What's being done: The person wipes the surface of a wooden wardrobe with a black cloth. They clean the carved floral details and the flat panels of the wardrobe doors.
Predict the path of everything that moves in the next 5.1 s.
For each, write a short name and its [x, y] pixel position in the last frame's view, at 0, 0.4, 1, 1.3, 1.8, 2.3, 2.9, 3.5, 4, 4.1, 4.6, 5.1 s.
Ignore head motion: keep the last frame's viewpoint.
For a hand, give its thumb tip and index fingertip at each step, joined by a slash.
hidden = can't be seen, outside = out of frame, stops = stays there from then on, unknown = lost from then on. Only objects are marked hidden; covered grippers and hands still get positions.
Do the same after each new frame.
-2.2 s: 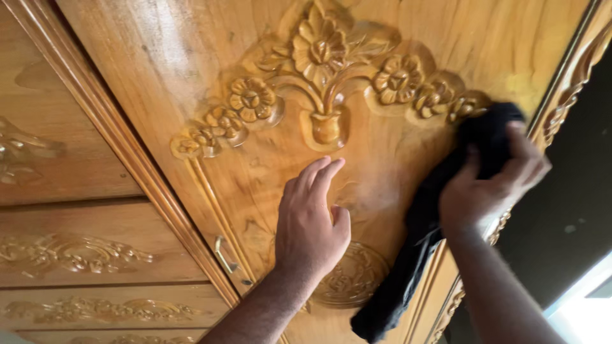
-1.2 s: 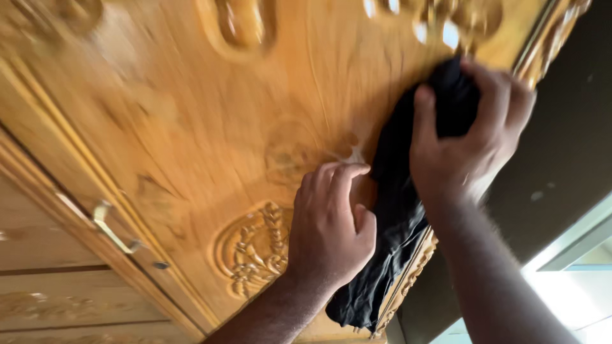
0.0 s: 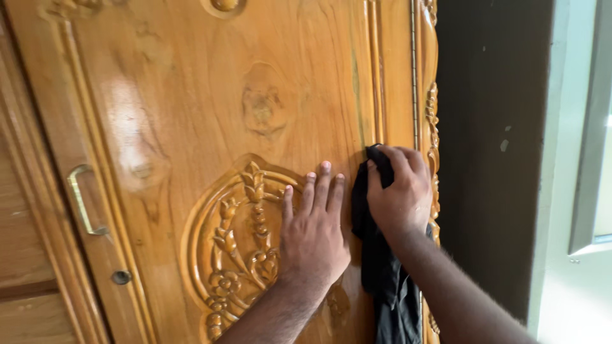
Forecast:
black cloth: [382, 250] [387, 194] [390, 156] [390, 155] [387, 257] [386, 211] [387, 271] [385, 274] [382, 267] [383, 307] outside outside
left hand: [338, 235]/[337, 172] [332, 236]/[336, 173] [331, 233]/[332, 179] [327, 230]/[328, 179] [330, 237]/[323, 185] [334, 239]/[323, 189] [336, 238]/[327, 189] [335, 241]/[327, 192] [333, 241]/[327, 190] [334, 240]/[328, 190] [330, 245]/[326, 192] [330, 283]/[324, 238]
right hand: [373, 164]/[380, 149] [368, 73]/[377, 60] [366, 10]/outside [364, 10]/outside [372, 175]/[379, 161] [368, 102]/[385, 89] [373, 180]/[385, 170] [372, 184]/[383, 175] [370, 167]/[384, 161] [375, 222]/[387, 219] outside/[394, 334] outside

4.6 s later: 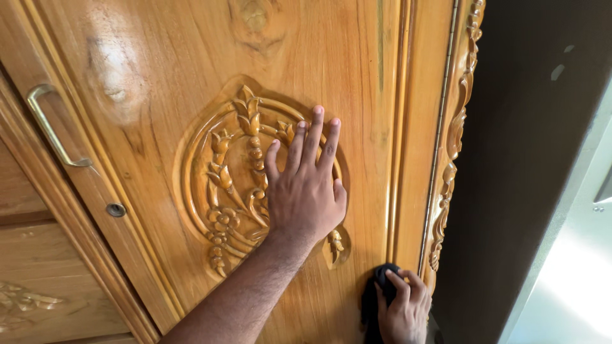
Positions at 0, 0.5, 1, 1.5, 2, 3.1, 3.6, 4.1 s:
black cloth: [376, 301] [375, 318] [378, 339] outside outside [380, 296] [378, 221] [318, 248]
left hand: [333, 184]/[331, 122] [332, 221]/[327, 176] [332, 222]/[327, 176] [324, 224]/[319, 182] [330, 229]/[317, 183] [301, 230]/[308, 184] [291, 233]/[304, 184] [286, 228]/[280, 196]
right hand: [377, 286]/[393, 270] [375, 315]/[389, 292] [376, 338]/[390, 315] [377, 338]/[391, 317] [378, 343]/[391, 323] [386, 239]/[403, 223] [385, 110]/[411, 77] [282, 141]/[280, 104]

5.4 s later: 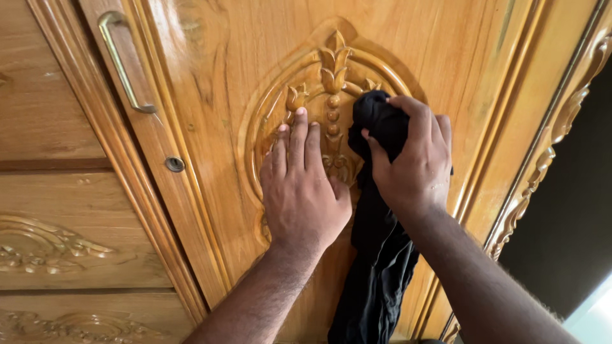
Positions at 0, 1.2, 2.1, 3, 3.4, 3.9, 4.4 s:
black cloth: [379, 225] [371, 233] [381, 230] [378, 234] [367, 218] [369, 203] [374, 202]
left hand: [332, 179]/[309, 125] [394, 181]/[355, 157] [318, 212]/[328, 174] [376, 212]/[352, 190] [387, 237]/[338, 199] [369, 209]/[342, 174] [377, 193]/[350, 161]
right hand: [367, 135]/[396, 101] [394, 137]/[400, 131] [414, 171]/[389, 173] [365, 127]/[384, 92] [364, 117]/[389, 81] [339, 83]/[356, 65] [371, 71]/[384, 58]

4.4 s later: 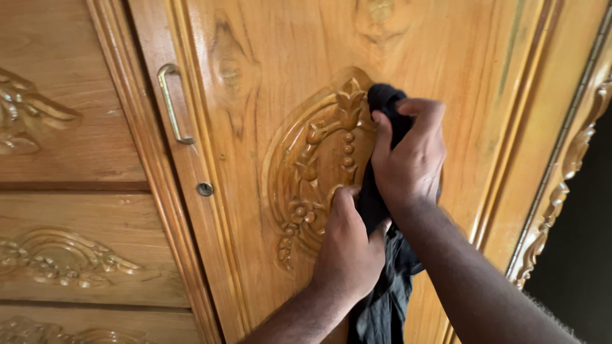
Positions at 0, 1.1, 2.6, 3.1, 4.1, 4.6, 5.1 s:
black cloth: [384, 229] [372, 222] [350, 258] [362, 292] [380, 207] [394, 222] [385, 259]
left hand: [388, 221]/[363, 191] [376, 209]/[347, 185] [340, 244]/[310, 222] [348, 274]/[327, 252] [406, 230]/[374, 180] [417, 279]/[400, 226] [383, 304]/[389, 274]
right hand: [380, 113]/[392, 103] [348, 107]/[355, 82] [288, 190]/[265, 164] [290, 246]/[276, 230] [377, 108]/[374, 89] [422, 165]/[426, 148] [412, 229]/[418, 213]

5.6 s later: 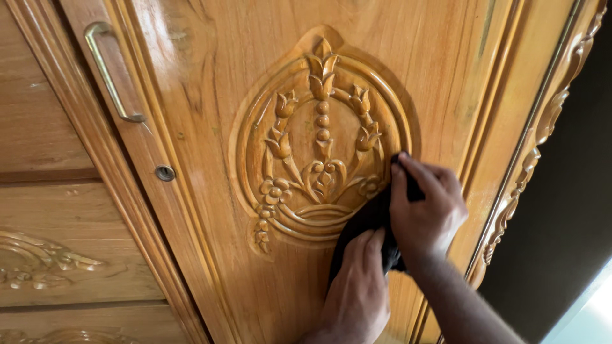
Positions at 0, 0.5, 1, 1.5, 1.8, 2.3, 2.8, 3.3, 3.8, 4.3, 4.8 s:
black cloth: [371, 220] [354, 167] [351, 191] [325, 199] [322, 209] [311, 237] [317, 268] [311, 287] [291, 284] [306, 290] [298, 270]
left hand: [380, 275]/[378, 229] [387, 212]/[364, 166] [373, 207]/[337, 162] [365, 209]/[314, 168] [365, 213]/[310, 179] [356, 228]/[289, 203] [339, 264]/[298, 244] [327, 282]/[304, 271] [309, 273]/[281, 259] [327, 296]/[311, 274] [318, 277]/[298, 252]
right hand: [396, 169]/[405, 159] [356, 87]/[358, 71] [317, 89]/[315, 74] [280, 106]/[276, 92] [270, 117]/[270, 103] [245, 160]/[255, 142] [251, 226]/[249, 209] [261, 257]/[263, 243] [243, 240]/[243, 229] [286, 252]/[288, 240] [269, 218]/[281, 202]

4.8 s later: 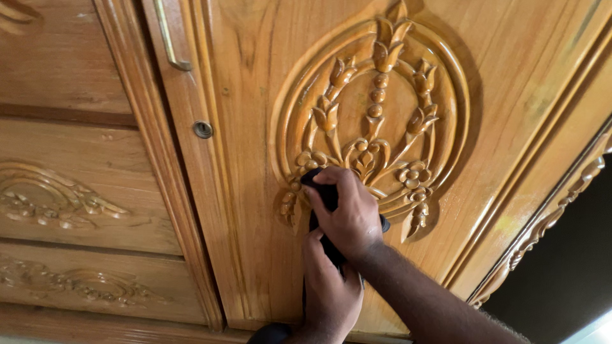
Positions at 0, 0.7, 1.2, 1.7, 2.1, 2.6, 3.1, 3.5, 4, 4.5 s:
black cloth: [331, 247] [386, 264] [408, 258] [351, 264] [356, 258] [398, 258] [345, 253] [345, 271] [402, 267] [377, 216]
left hand: [347, 256]/[330, 229] [394, 289]/[394, 256] [416, 281]/[413, 247] [368, 260]/[351, 244] [374, 257]/[360, 236] [409, 272]/[401, 245] [367, 256]/[345, 238] [359, 261]/[338, 245] [404, 296]/[406, 266] [411, 250]/[380, 202]
right hand: [309, 190]/[324, 175] [385, 223]/[402, 210] [404, 205]/[406, 191] [330, 205]/[326, 193] [335, 201]/[334, 189] [387, 203]/[390, 193] [314, 197]/[317, 186] [310, 213]/[306, 205] [398, 226]/[413, 214] [369, 149]/[390, 134]

